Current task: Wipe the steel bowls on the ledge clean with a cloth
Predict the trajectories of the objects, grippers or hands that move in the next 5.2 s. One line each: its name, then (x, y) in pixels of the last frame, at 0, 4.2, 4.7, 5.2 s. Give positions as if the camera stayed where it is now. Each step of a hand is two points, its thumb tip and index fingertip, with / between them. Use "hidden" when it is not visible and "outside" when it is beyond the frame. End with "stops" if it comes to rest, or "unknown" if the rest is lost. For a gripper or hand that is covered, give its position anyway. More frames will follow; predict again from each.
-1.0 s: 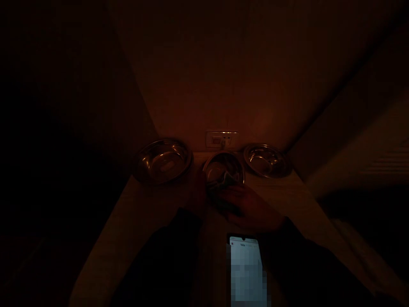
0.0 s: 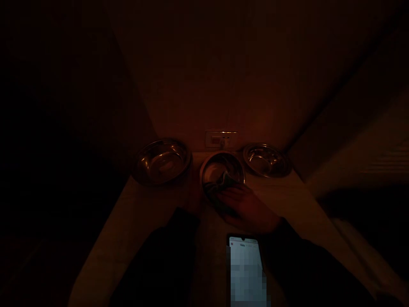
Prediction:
right hand: (223, 213)/(213, 197) (217, 213)/(209, 194) (222, 216)/(216, 197) (215, 216)/(210, 192)

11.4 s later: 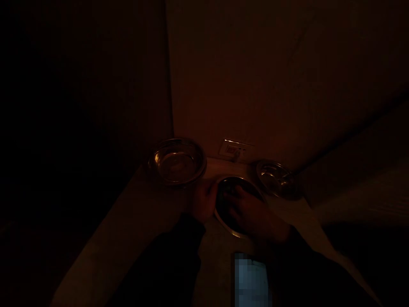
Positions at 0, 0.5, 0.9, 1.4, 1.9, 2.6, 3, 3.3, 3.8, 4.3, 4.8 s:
dark cloth: (231, 200) (233, 200) (243, 204) (265, 200) (311, 216) (250, 233) (250, 219) (250, 214) (248, 210) stops
right hand: (230, 207)/(223, 199) (230, 199)/(224, 195) (240, 202)/(231, 197) (274, 207)/(267, 182) (304, 211)/(313, 183) (253, 236)/(246, 216) (247, 239)/(237, 216) (244, 227)/(235, 216) (243, 226)/(230, 216) (239, 220)/(232, 221) (238, 222)/(230, 215)

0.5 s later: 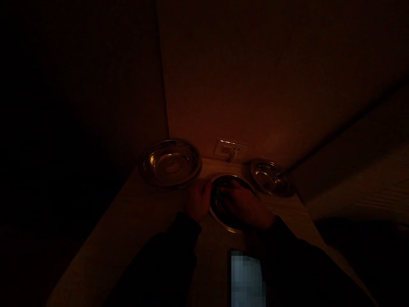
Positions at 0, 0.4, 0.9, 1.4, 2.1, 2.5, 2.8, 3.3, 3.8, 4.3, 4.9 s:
dark cloth: (228, 198) (236, 201) (256, 197) (297, 209) (242, 228) (243, 216) (243, 210) (241, 207) (241, 206) (240, 206) (245, 206)
right hand: (224, 197)/(218, 194) (233, 200)/(224, 195) (264, 202)/(258, 180) (291, 205)/(299, 179) (245, 231)/(238, 213) (240, 235)/(230, 213) (237, 224)/(228, 213) (236, 223)/(224, 214) (232, 217)/(226, 218) (231, 219)/(224, 213) (246, 225)/(236, 215)

